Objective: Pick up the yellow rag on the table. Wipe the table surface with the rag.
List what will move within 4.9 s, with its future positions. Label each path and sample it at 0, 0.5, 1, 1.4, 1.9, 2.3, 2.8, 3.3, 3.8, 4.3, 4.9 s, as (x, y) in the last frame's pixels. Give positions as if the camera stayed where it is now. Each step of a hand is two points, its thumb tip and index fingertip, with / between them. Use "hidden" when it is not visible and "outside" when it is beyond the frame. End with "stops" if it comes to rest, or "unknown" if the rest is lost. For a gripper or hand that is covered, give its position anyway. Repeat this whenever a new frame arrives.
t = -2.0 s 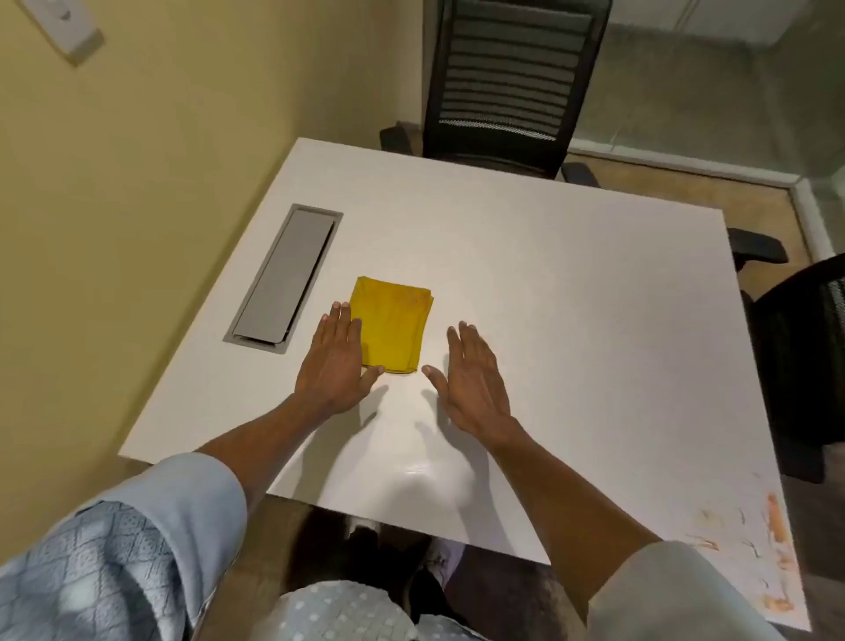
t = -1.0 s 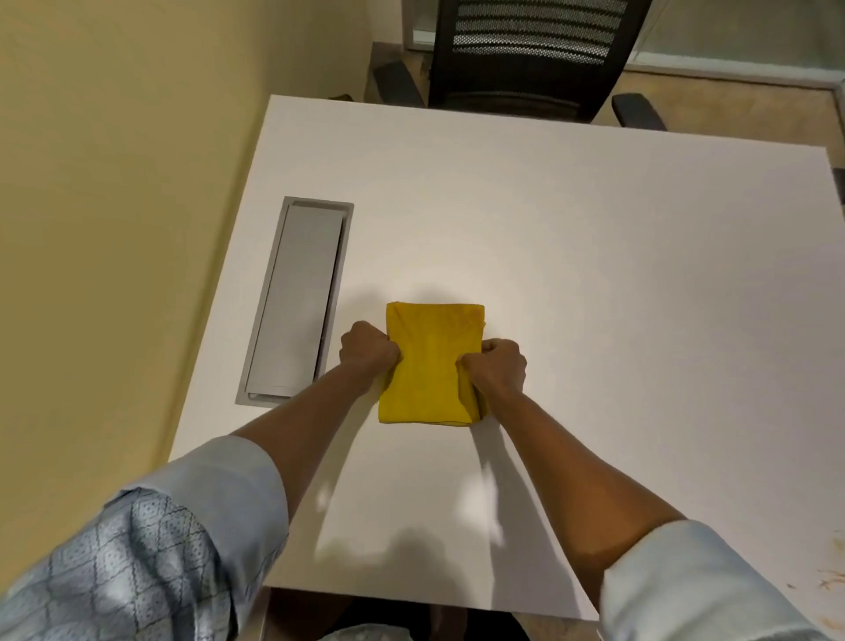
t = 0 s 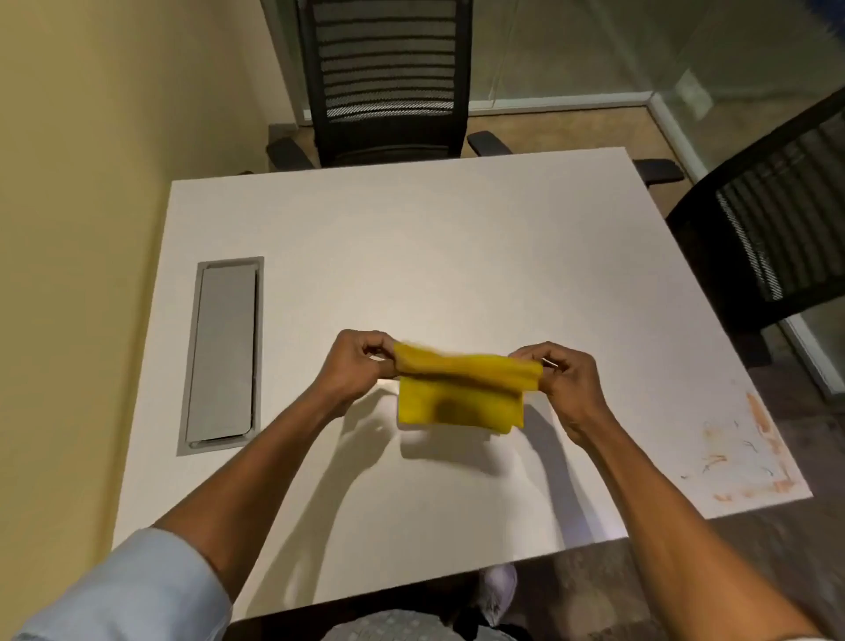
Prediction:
yellow rag: (462, 387) (575, 426) (700, 522) (718, 549) (657, 516) (645, 502) (659, 505) (672, 505) (686, 500) (692, 499) (706, 492)
left hand: (395, 376)/(399, 367) (495, 394)/(513, 389) (637, 481)/(636, 473) (655, 522)/(646, 504) (614, 502)/(602, 487) (579, 486)/(571, 463) (590, 519)/(573, 454) (619, 529)/(601, 440) (627, 532)/(602, 437) (628, 532)/(603, 436) (630, 534)/(616, 424)
right hand: (521, 377)/(515, 364) (638, 424)/(635, 417) (749, 519)/(762, 490) (780, 546)/(792, 546) (696, 519)/(704, 507) (606, 507)/(644, 477) (626, 516)/(655, 483) (639, 512)/(671, 483) (646, 494)/(690, 484) (653, 487)/(698, 485) (664, 491)/(712, 474)

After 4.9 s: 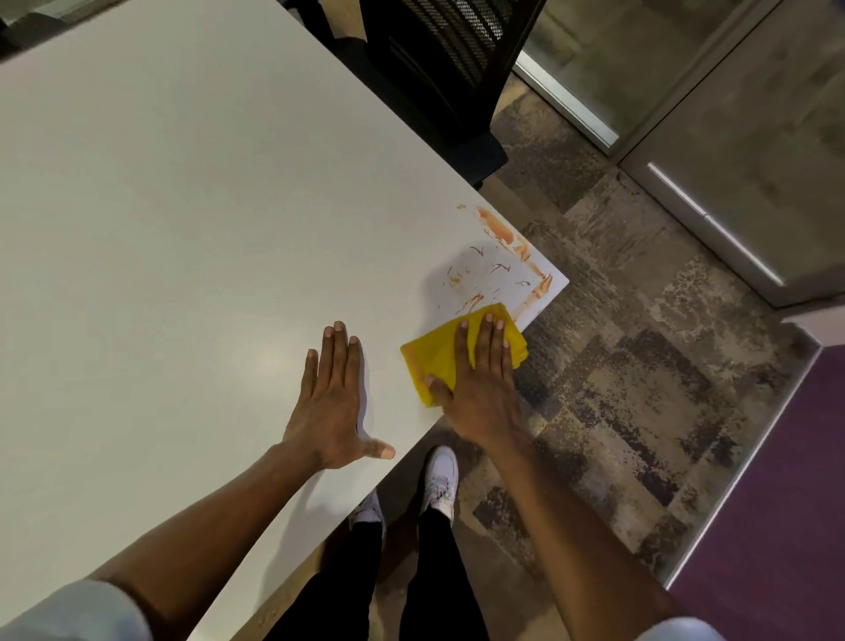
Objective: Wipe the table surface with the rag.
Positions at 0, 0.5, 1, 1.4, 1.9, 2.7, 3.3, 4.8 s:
yellow rag: (463, 353) (456, 344) (448, 336) (444, 344) (444, 338) (469, 349) (475, 347) (511, 319)
left hand: (403, 452)/(348, 338) (404, 450)/(349, 337) (402, 451)/(349, 335) (404, 450)/(351, 335) (407, 446)/(353, 336) (431, 412)/(373, 313) (431, 414)/(372, 312) (452, 397)/(376, 312)
right hand: (430, 376)/(468, 326) (424, 367)/(460, 317) (419, 363)/(449, 311) (420, 373)/(445, 321) (421, 366)/(445, 314) (445, 375)/(472, 326) (447, 373)/(481, 324) (480, 340)/(520, 298)

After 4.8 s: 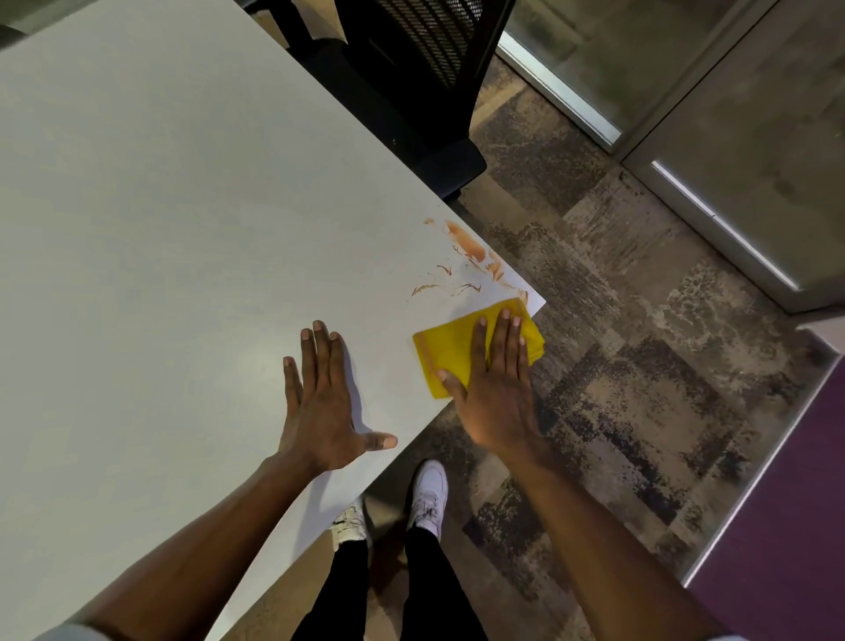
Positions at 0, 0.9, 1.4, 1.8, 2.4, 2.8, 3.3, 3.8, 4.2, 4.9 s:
yellow rag: (478, 345) (478, 345) (465, 345) (473, 301) (462, 327) (466, 287) (444, 297) (424, 306) (415, 329) (420, 265)
left hand: (406, 436)/(332, 338) (406, 437)/(332, 337) (408, 438)/(330, 336) (408, 436)/(327, 335) (406, 436)/(326, 335) (406, 436)/(328, 332) (407, 435)/(329, 332) (402, 434)/(326, 332) (405, 429)/(327, 331) (381, 376)/(313, 281)
right hand: (444, 368)/(490, 322) (444, 374)/(489, 323) (433, 378)/(475, 322) (438, 328)/(483, 283) (438, 354)/(469, 306) (439, 314)/(472, 267) (428, 324)/(442, 273) (396, 324)/(425, 279) (394, 351)/(414, 308) (400, 285)/(413, 249)

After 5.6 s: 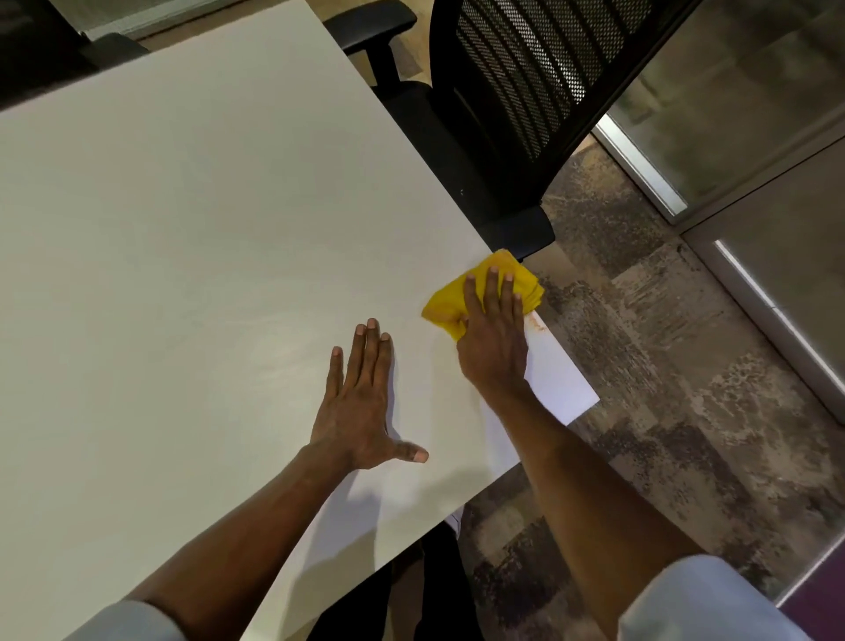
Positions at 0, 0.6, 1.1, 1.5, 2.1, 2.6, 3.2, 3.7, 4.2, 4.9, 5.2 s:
yellow rag: (483, 292) (482, 281) (499, 290) (515, 324) (536, 337) (520, 343) (506, 342) (492, 359) (492, 430) (531, 407) (498, 424)
left hand: (437, 454)/(382, 337) (438, 455)/(380, 337) (439, 454)/(380, 335) (438, 453)/(380, 335) (441, 456)/(381, 335) (442, 453)/(384, 336) (441, 454)/(382, 335) (440, 456)/(382, 336) (439, 455)/(380, 334) (436, 454)/(379, 333) (438, 519)/(386, 396)
right hand: (465, 314)/(479, 273) (465, 305)/(480, 260) (484, 306)/(504, 269) (508, 347)/(520, 304) (537, 361)/(548, 313) (515, 379)/(517, 326) (493, 366)/(500, 324) (506, 405)/(486, 347) (504, 476)/(487, 418) (510, 434)/(525, 392) (483, 457)/(488, 409)

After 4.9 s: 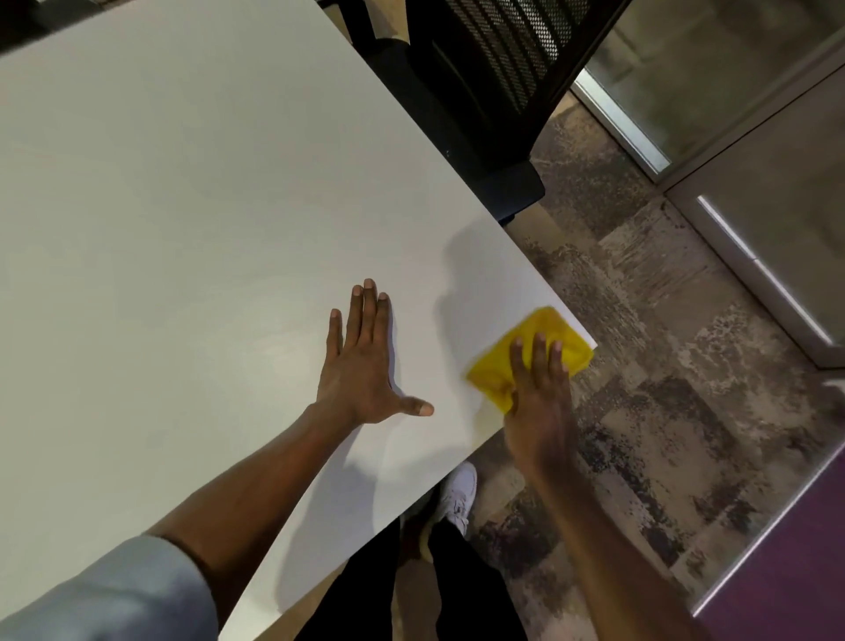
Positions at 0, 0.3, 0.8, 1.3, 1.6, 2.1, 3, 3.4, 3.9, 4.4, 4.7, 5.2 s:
yellow rag: (531, 357) (500, 374) (469, 353) (481, 305) (496, 360) (466, 351) (461, 246) (450, 252) (415, 269) (472, 321) (502, 367) (533, 364)
left hand: (442, 406)/(376, 293) (447, 467)/(388, 354) (445, 481)/(380, 381) (443, 478)/(381, 381) (441, 476)/(381, 381) (441, 478)/(382, 382) (417, 431)/(346, 350) (417, 430)/(345, 347) (417, 429)/(345, 348) (419, 430)/(346, 347) (421, 432)/(347, 348) (428, 419)/(367, 345)
right hand: (512, 384)/(524, 342) (487, 407)/(489, 360) (460, 392)/(451, 343) (468, 337)/(463, 294) (492, 394)/(483, 347) (451, 396)/(449, 345) (434, 276)/(444, 239) (427, 279)/(434, 242) (400, 300)/(400, 259) (450, 357)/(456, 313) (472, 390)/(498, 353) (518, 390)/(519, 362)

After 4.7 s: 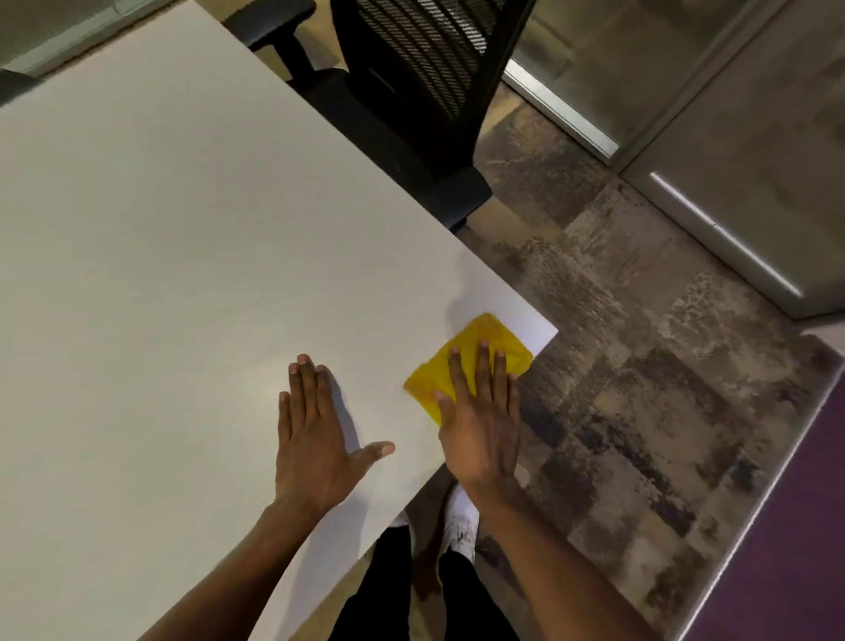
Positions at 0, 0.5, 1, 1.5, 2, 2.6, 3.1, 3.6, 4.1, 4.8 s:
yellow rag: (469, 365) (496, 357) (523, 427) (527, 382) (523, 384) (536, 372) (533, 381) (554, 355) (549, 365) (525, 394)
left hand: (396, 439)/(316, 369) (404, 426)/(335, 363) (498, 381)/(444, 325) (514, 382)/(455, 320) (492, 384)/(461, 318) (503, 389)/(470, 324) (495, 386)/(467, 322) (501, 388)/(467, 322) (528, 396)/(469, 322) (520, 389)/(465, 320)
right hand: (443, 391)/(464, 352) (484, 383)/(484, 357) (539, 428)/(521, 427) (535, 384)/(533, 375) (526, 387)/(534, 371) (538, 375)/(543, 362) (531, 384)/(542, 369) (547, 363)/(567, 344) (544, 371)/(560, 352) (527, 395)/(535, 378)

